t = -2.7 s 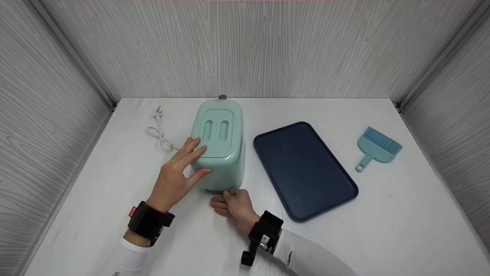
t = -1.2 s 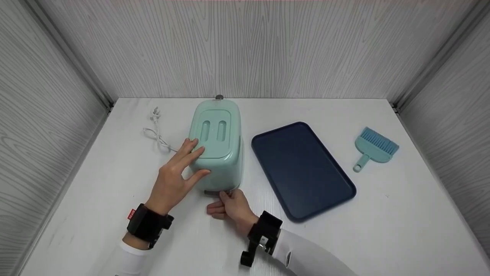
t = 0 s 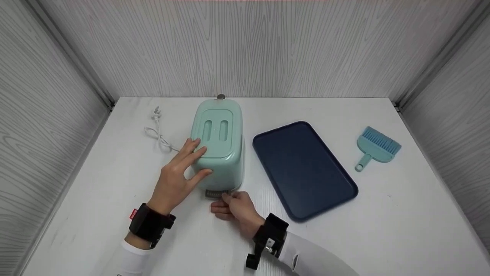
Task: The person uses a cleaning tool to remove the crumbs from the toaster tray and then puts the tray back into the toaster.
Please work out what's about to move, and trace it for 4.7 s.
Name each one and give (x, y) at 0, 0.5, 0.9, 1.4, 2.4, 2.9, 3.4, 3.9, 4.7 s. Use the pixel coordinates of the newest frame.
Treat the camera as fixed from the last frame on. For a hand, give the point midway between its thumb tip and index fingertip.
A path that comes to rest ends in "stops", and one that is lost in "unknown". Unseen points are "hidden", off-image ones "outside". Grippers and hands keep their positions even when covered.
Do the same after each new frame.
metal crumb tray with gray handle: (217, 194) (216, 193) (217, 197) (216, 201) (216, 209) (216, 214) (216, 219) (216, 223) (216, 227)
right hand: (217, 193) (218, 191) (218, 196) (218, 200) (220, 216) (220, 227) (221, 237) (221, 245) (223, 252)

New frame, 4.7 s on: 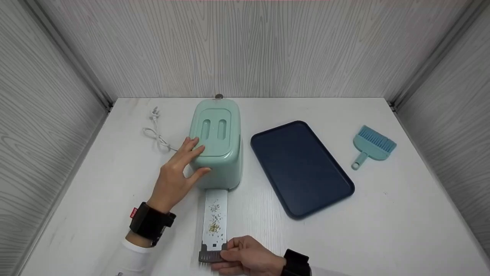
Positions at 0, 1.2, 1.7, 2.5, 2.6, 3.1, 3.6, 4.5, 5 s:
metal crumb tray with gray handle: (214, 225) (231, 224) (244, 220) (265, 198) (268, 195) (281, 186) (286, 177) (287, 170) (287, 167)
right hand: (222, 250) (240, 248) (251, 244) (268, 220) (270, 217) (281, 207) (288, 197) (288, 189) (287, 187)

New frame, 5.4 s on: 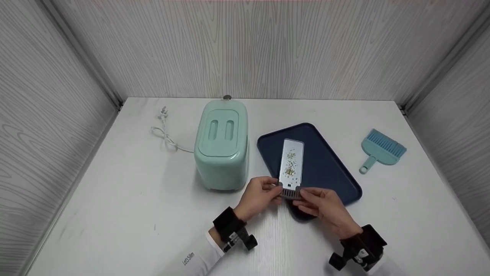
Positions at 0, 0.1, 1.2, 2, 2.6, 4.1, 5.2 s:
small teal hand brush: (382, 150) (382, 150) (382, 150) (381, 147) (382, 148) (382, 146) (370, 136)
right hand: (297, 187) (302, 184) (356, 152) (364, 161) (371, 164) (379, 157) (383, 146)

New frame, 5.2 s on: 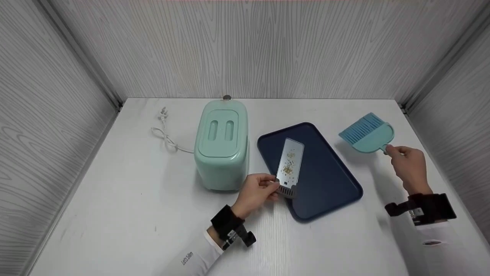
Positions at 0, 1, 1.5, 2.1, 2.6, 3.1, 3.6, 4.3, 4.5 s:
small teal hand brush: (371, 136) (327, 150) (316, 158) (309, 164) (315, 167) (321, 164) (326, 159) (333, 153) (324, 156)
right hand: (383, 145) (346, 153) (333, 160) (326, 164) (334, 169) (337, 163) (342, 160) (350, 157) (342, 158)

